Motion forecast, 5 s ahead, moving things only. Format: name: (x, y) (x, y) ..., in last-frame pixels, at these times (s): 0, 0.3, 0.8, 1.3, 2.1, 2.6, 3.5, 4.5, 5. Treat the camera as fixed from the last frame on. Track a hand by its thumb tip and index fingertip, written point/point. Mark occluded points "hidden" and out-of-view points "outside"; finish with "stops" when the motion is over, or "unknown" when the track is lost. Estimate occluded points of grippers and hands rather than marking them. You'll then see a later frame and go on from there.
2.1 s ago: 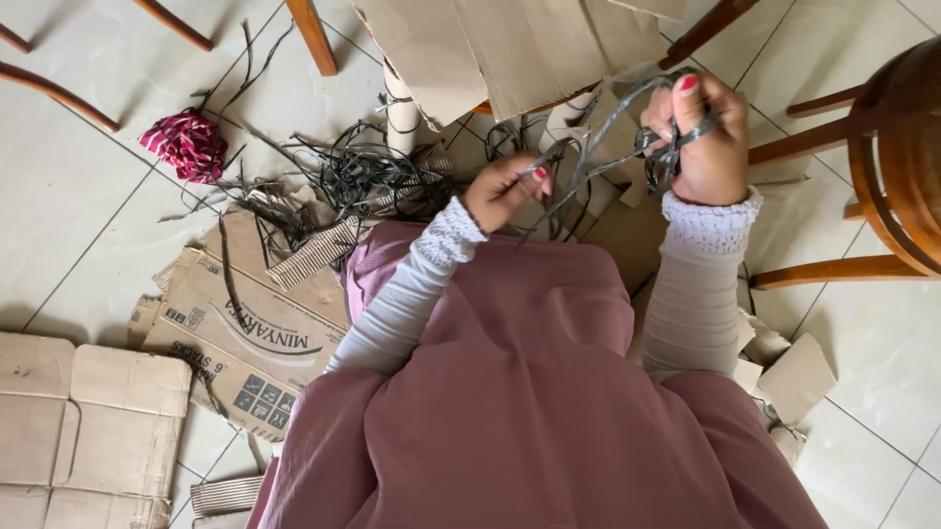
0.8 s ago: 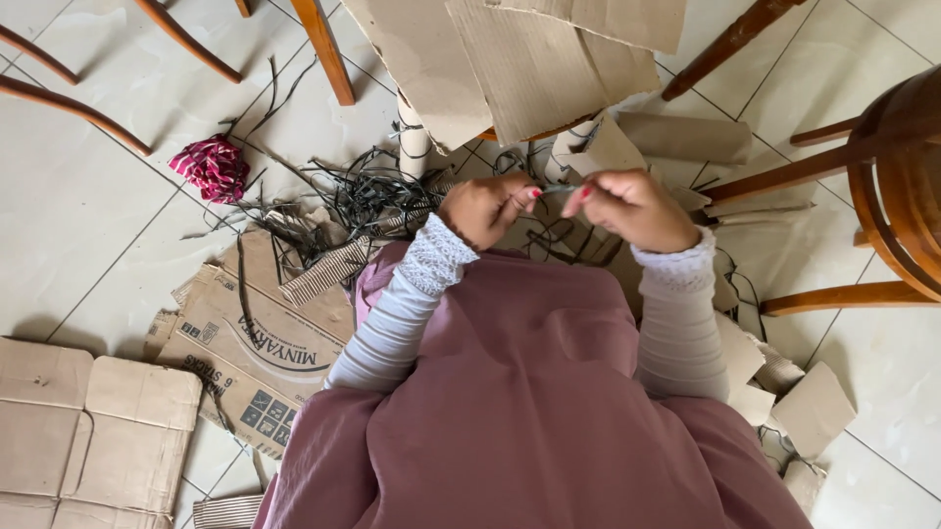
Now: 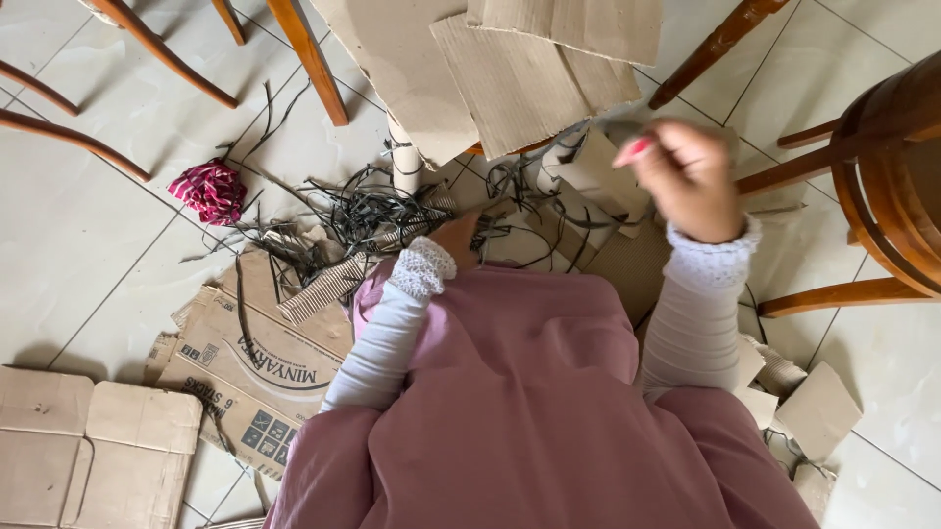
grey plastic raffia string: (566, 198) (602, 157) (532, 195) (569, 170) (568, 104) (578, 156) (486, 175) (444, 236) (446, 268)
left hand: (469, 258)/(491, 203) (549, 207)/(555, 219) (435, 190)/(448, 206) (464, 217)/(466, 234) (550, 184)/(560, 197) (459, 243)/(465, 252) (418, 176)/(426, 177) (397, 195)/(396, 181) (445, 284)/(442, 280)
right hand: (634, 142)/(620, 158) (677, 125)/(678, 118) (593, 184)/(608, 163) (710, 99)/(693, 94) (643, 97)/(640, 138) (707, 78)/(679, 98) (574, 183)/(571, 185) (504, 245)/(521, 241) (461, 270)/(470, 254)

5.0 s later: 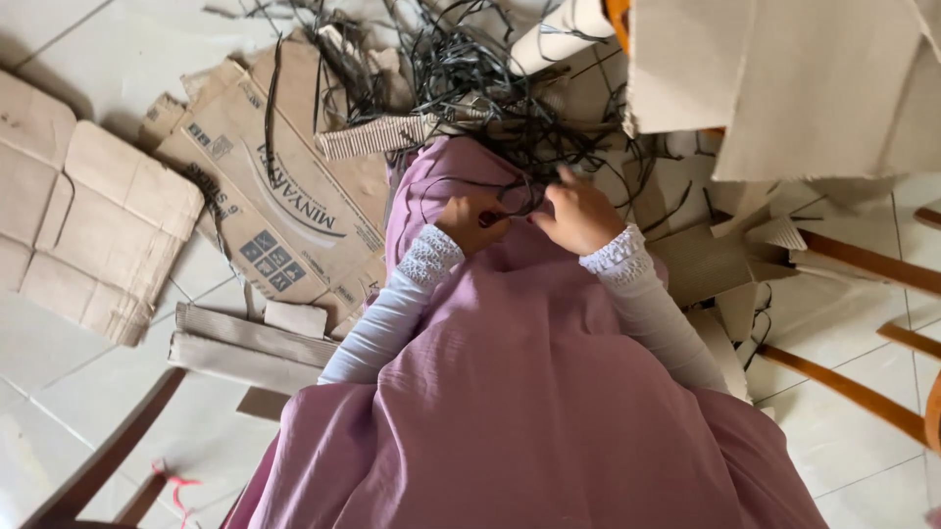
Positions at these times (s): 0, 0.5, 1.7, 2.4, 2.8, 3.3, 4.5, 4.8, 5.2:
grey plastic raffia string: (518, 206) (526, 161) (428, 207) (413, 197) (405, 191) (421, 216) (481, 247) (473, 246) (458, 245)
black-handled scissors: hidden hidden hidden hidden (369, 130) (455, 146) (545, 292) (529, 277) (517, 258)
left hand: (507, 222)/(505, 214) (527, 174)/(517, 164) (416, 228)/(427, 228) (410, 216)/(418, 214) (401, 210)/(411, 207) (393, 215)/(402, 212) (489, 235)/(496, 204) (478, 256)/(486, 204) (464, 268)/(480, 210)
right hand: (534, 220)/(551, 203) (532, 159)/(524, 151) (409, 164)/(411, 158) (406, 137)/(402, 136) (398, 132)/(404, 114) (466, 165)/(474, 169) (574, 368)/(535, 322) (565, 346)/(527, 300) (552, 320)/(526, 289)

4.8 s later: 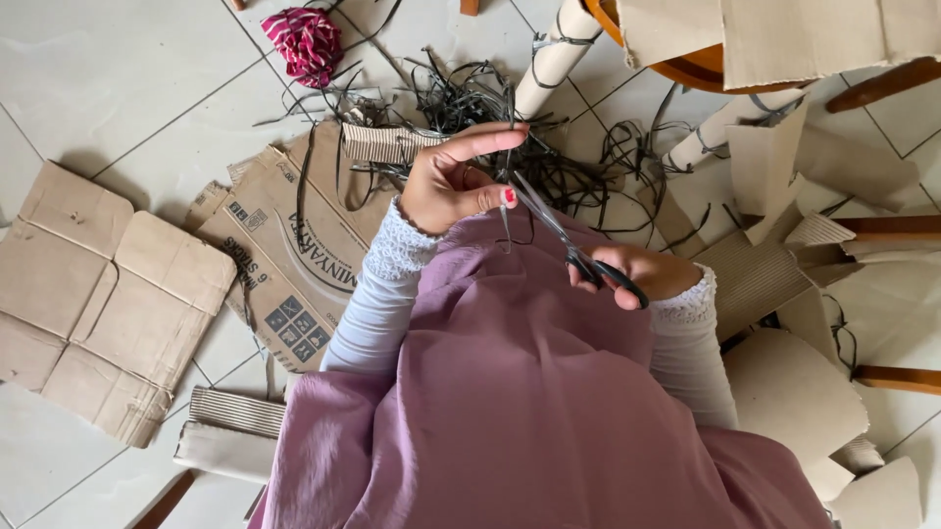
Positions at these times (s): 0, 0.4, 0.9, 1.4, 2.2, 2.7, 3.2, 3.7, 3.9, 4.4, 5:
grey plastic raffia string: (509, 184) (493, 192) (479, 198) (478, 201) (471, 221) (486, 227) (497, 193) (532, 212) (528, 188) (557, 189) (571, 164)
black-handled scissors: (570, 247) (553, 235) (532, 234) (528, 231) (539, 192) hidden hidden hidden hidden hidden hidden
left hand: (515, 195)/(516, 135) (502, 216)/(510, 150) (488, 224)/(499, 158) (488, 228)/(497, 160) (458, 229)/(467, 208) (463, 262)/(482, 258) (451, 181)/(456, 170) (519, 210)/(518, 213) (466, 174)/(470, 167) (510, 171)/(521, 196) (496, 128)/(513, 159)
right hand: (627, 307)/(572, 282) (604, 286)/(569, 276) (587, 295)/(544, 279) (591, 279)/(556, 282) (543, 212)/(557, 230) (488, 168)/(480, 148) (543, 205)/(534, 218) (549, 214)/(543, 225) (592, 203)/(579, 216) (599, 202)/(591, 217) (597, 185)/(598, 159)

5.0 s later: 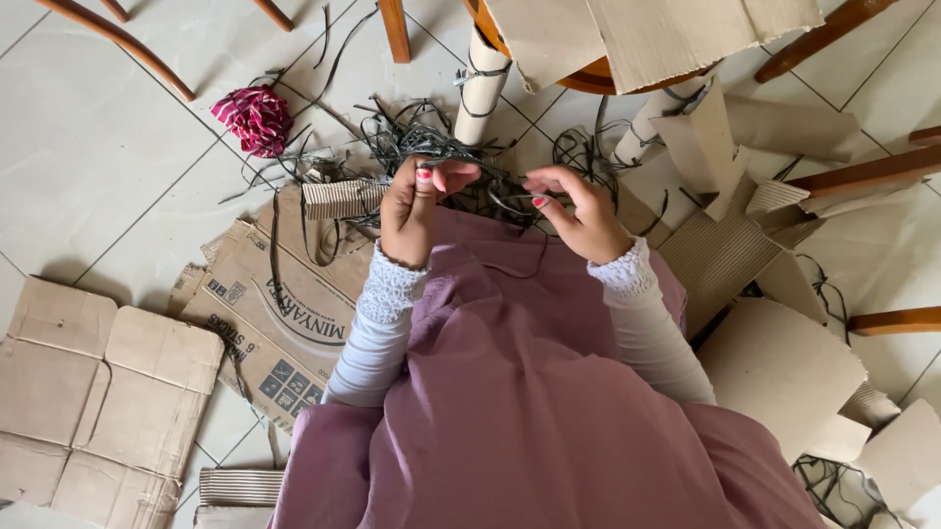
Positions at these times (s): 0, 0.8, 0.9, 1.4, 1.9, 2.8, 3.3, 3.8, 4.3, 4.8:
grey plastic raffia string: (500, 184) (488, 163) (492, 173) (498, 184) (504, 183) (435, 199) (406, 228) (389, 225) (409, 215) (423, 189)
black-handled scissors: hidden hidden hidden hidden hidden hidden hidden hidden (481, 189) (537, 204)
left hand: (418, 167)/(442, 191) (444, 167)/(469, 187) (452, 169)/(476, 188) (514, 213)/(511, 179) (474, 244)/(482, 253) (443, 204)/(455, 198) (371, 267)/(380, 227) (377, 237)/(383, 224) (389, 203)/(384, 172) (425, 219)/(394, 141)
right hand: (532, 197)/(527, 173) (547, 166)/(521, 163) (503, 185)/(502, 167) (498, 165)/(500, 163) (518, 125)/(521, 131) (443, 196)/(441, 191) (447, 201)/(446, 201) (455, 208)/(448, 199) (497, 211)/(505, 204) (569, 245)/(528, 263)

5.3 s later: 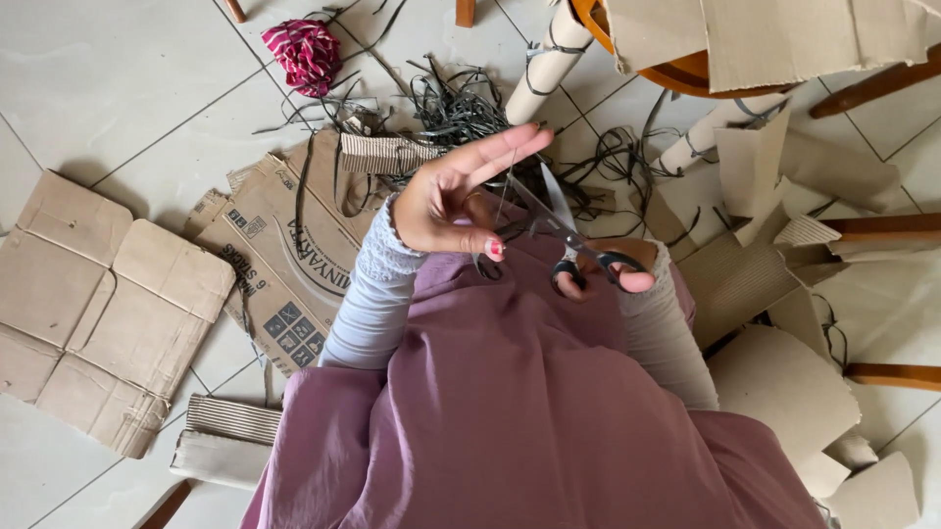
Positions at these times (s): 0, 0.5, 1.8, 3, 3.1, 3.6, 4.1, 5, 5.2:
grey plastic raffia string: (501, 198) (534, 207) (503, 231) (466, 215) (473, 215) (517, 178) (494, 205) (564, 159) (591, 219)
black-handled scissors: (573, 240) (604, 264) (609, 257) (678, 133) (647, 134) (600, 125) (505, 163) (466, 133) (466, 133)
left hand: (502, 249)/(524, 128) (513, 257)/(574, 140) (524, 240)/(564, 127) (480, 189)/(482, 99) (487, 187)/(490, 100) (487, 218)/(506, 190) (498, 218)/(506, 215) (456, 155)/(458, 166) (562, 215)/(573, 173)
right hand: (640, 289)/(580, 302) (672, 321)/(621, 309) (644, 274)/(640, 293) (619, 151)/(616, 158) (589, 161)/(592, 141) (553, 152)/(556, 149) (511, 195)/(525, 183) (675, 210)/(668, 213) (616, 220)/(608, 225)

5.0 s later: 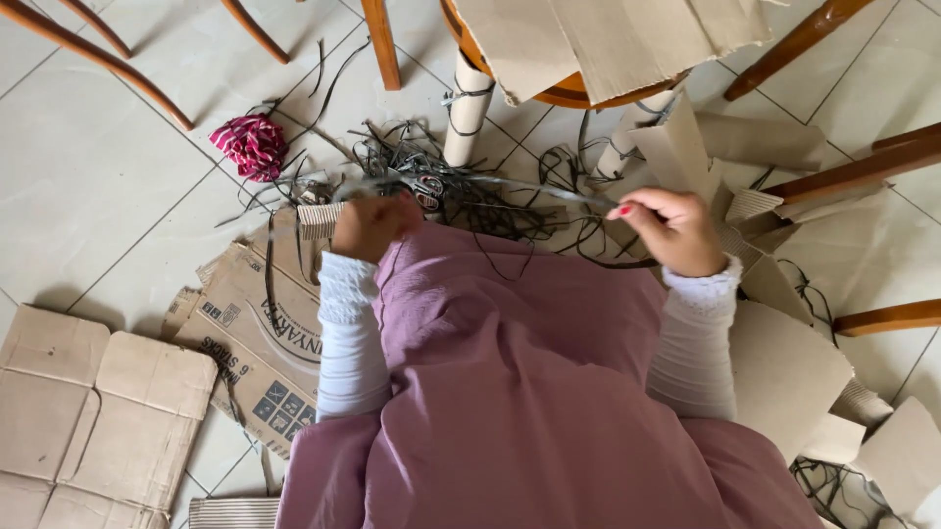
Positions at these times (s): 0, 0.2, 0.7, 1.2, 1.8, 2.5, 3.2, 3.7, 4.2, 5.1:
grey plastic raffia string: (507, 184) (538, 232) (527, 164) (465, 185) (474, 192) (506, 202) (511, 218) (523, 229) (465, 235) (508, 217)
left hand: (410, 202)/(415, 212) (508, 235)/(509, 195) (333, 150)/(372, 167) (342, 150)/(377, 165) (398, 154)/(349, 127) (477, 195)/(490, 214) (481, 238)/(475, 232) (500, 279)/(476, 256) (420, 188)/(435, 206) (473, 209)/(475, 239)
right hand: (617, 207)/(612, 211) (561, 228)/(556, 235) (694, 153)/(677, 182) (588, 206)/(592, 187) (497, 209)/(504, 209) (529, 207)/(529, 212) (548, 209)/(550, 175) (619, 173)/(606, 193) (559, 216)/(559, 233) (547, 243)/(566, 264)

